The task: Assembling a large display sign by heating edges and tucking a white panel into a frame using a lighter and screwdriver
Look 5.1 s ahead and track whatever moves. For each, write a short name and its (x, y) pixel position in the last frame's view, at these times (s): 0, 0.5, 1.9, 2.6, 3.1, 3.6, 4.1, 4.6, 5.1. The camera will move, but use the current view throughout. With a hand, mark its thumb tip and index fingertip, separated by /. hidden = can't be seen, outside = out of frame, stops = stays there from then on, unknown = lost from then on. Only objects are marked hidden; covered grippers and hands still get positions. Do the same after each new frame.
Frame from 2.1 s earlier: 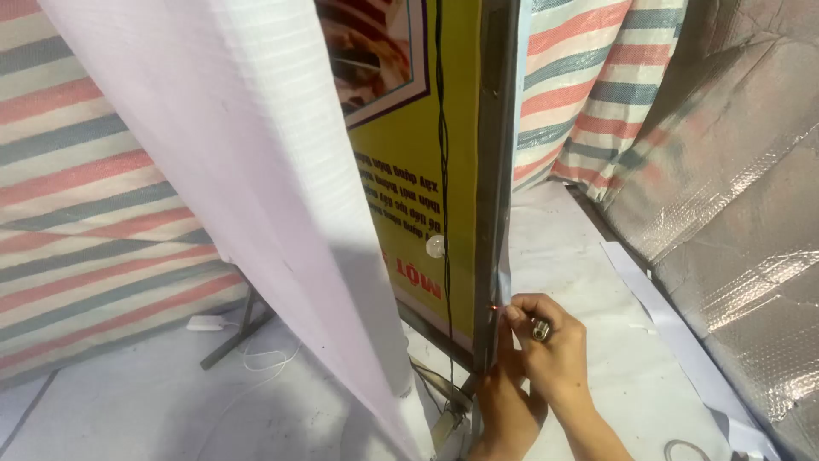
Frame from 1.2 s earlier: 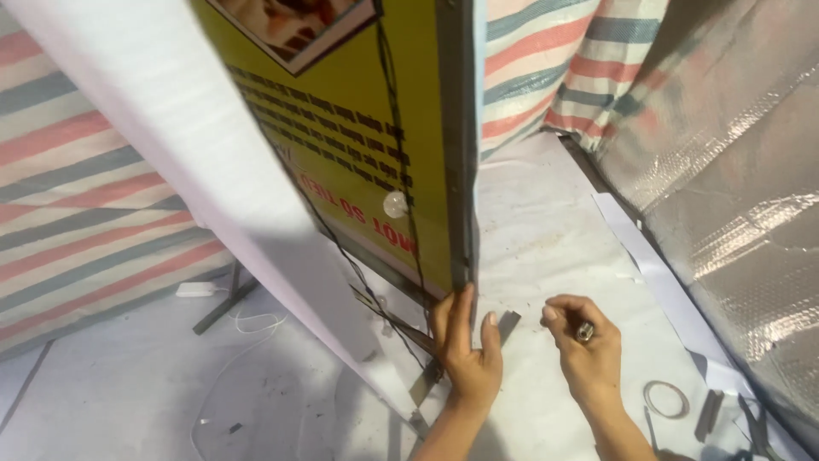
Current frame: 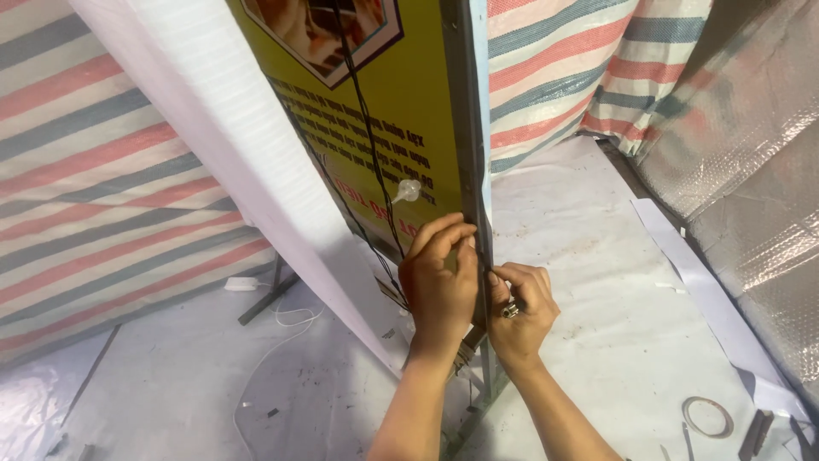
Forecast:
purple lighter: (512, 307) (499, 310) (491, 311) (526, 278) (521, 276) (521, 272) (512, 265) (507, 271) (511, 275)
left hand: (467, 239)/(471, 232) (497, 243)/(479, 238) (482, 235)/(475, 237) (485, 232)/(477, 238) (484, 230)/(476, 236) (484, 231)/(476, 235) (481, 226)/(462, 212) (482, 225)/(466, 213) (485, 224)/(469, 216)
right hand: (492, 269)/(493, 269) (490, 270)/(489, 272) (489, 269)/(487, 269) (492, 254)/(497, 258) (486, 256)/(493, 259) (487, 253)/(493, 259) (488, 242)/(494, 252) (486, 243)/(492, 253) (488, 250)/(496, 260)

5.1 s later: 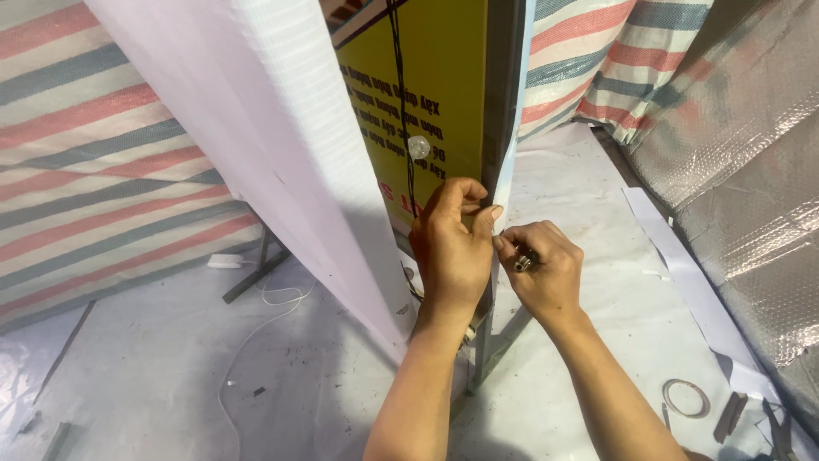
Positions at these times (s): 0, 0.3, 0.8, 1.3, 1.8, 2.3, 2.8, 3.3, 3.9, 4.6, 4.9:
purple lighter: (523, 261) (559, 276) (618, 448) outside outside hidden hidden hidden hidden hidden hidden
blue and orange handled screwdriver: (667, 419) (667, 419) outside (666, 460) (684, 449) (533, 351) (470, 291) (471, 273) stops
left hand: (498, 207)/(483, 198) (497, 207)/(484, 194) (478, 205)/(455, 191) (447, 198)/(433, 182) (466, 195)/(449, 184) (508, 304)/(473, 259) (473, 291)/(484, 273) (479, 281)/(488, 272) (486, 279)/(492, 266) (477, 285)/(483, 266) (476, 284)/(481, 267)
right hand: (496, 235)/(505, 245) (520, 257)/(527, 254) outside outside outside (526, 376)/(526, 351) (496, 344)/(497, 319) (516, 275)/(516, 249) (503, 257)/(504, 227) (488, 250)/(499, 247) (500, 249)/(501, 254)

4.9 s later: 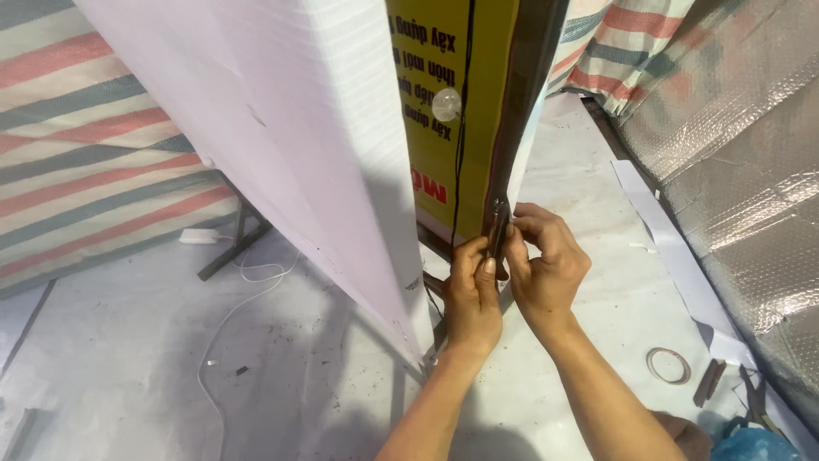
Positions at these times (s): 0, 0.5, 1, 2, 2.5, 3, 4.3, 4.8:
blue and orange handled screwdriver: (495, 246) (503, 251) (496, 308) (490, 330) (487, 377) (473, 408) (544, 265) (528, 266)
left hand: (486, 258)/(490, 240) (489, 257)/(500, 239) (501, 264)/(515, 247) (492, 281)/(511, 285) (492, 332)/(508, 347) (469, 366)/(487, 380) (535, 244)/(472, 212) (507, 217)/(478, 222)
right hand: (514, 220)/(515, 226) (516, 221)/(518, 226) (524, 224)/(522, 215) (525, 222)/(511, 197) (526, 235)/(511, 201) (506, 242)/(500, 225) (520, 269)/(521, 268) (494, 263)/(498, 250)

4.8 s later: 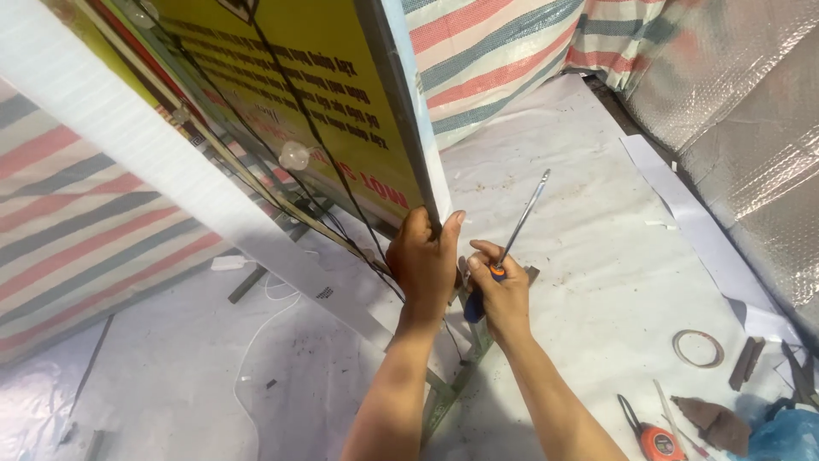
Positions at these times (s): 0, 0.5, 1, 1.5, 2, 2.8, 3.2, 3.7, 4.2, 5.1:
blue and orange handled screwdriver: (503, 259) (485, 260) (484, 257) (482, 260) (483, 260) (486, 260) (486, 261) (488, 262) (666, 256) (591, 273)
left hand: (462, 214)/(439, 223) (460, 214)/(442, 223) (463, 199)/(435, 213) (446, 202)/(429, 195) (458, 188)/(434, 198) (457, 194)/(432, 193) (453, 193)/(432, 194) (452, 194)/(432, 195) (446, 207)/(428, 194) (450, 215)/(433, 197)
right hand: (469, 259)/(473, 246) (454, 260)/(459, 246) (452, 260)/(458, 247) (451, 260)/(458, 248) (450, 259)/(458, 247) (452, 260)/(459, 247) (454, 262)/(461, 247) (463, 268)/(469, 250) (665, 227)/(628, 223) (585, 216)/(544, 238)

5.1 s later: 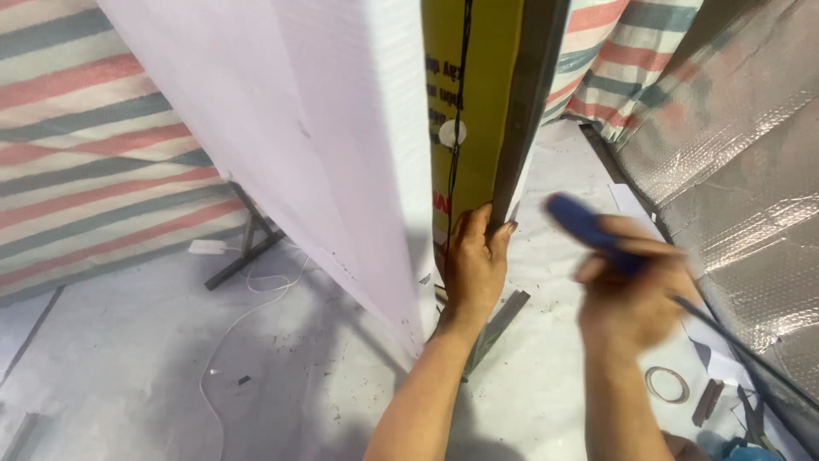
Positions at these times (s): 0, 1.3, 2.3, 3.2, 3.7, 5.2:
blue and orange handled screwdriver: (665, 295) (659, 317) (628, 285) (654, 300) (630, 284) (696, 325)
left hand: (508, 226)/(493, 207) (515, 236)/(495, 235) (514, 236)/(497, 230) (516, 233)/(493, 240) (510, 237)/(493, 240) (525, 223)/(488, 209)
right hand: (665, 242)/(621, 258) (667, 272)/(625, 278) (629, 244)/(584, 254) (679, 266)/(619, 255) (622, 236)/(585, 258) (696, 282)/(650, 289)

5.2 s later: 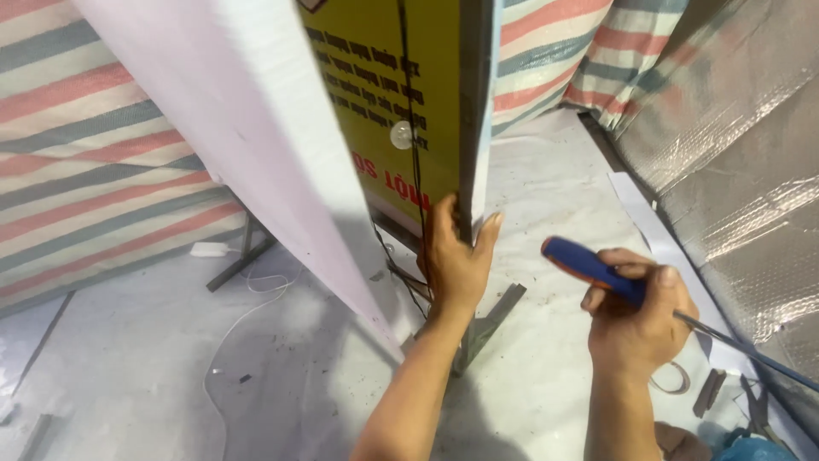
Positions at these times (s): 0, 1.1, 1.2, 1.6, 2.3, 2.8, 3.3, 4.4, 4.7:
blue and orange handled screwdriver: (672, 312) (628, 308) (625, 307) (626, 290) (589, 272) (647, 280) (614, 417) outside (638, 438)
left hand: (501, 215)/(465, 202) (484, 226)/(470, 221) (485, 226)/(474, 222) (481, 230)/(478, 221) (485, 229)/(473, 224) (482, 228)/(471, 222) (480, 269)/(468, 249) (472, 274)/(456, 274) (497, 290)/(456, 256)
right hand: (671, 268)/(626, 277) (601, 270)/(577, 282) (599, 267)/(573, 283) (628, 241)/(583, 256) (577, 223)/(553, 244) (628, 239)/(600, 255) (592, 398)/(604, 425) outside (629, 446)/(628, 427)

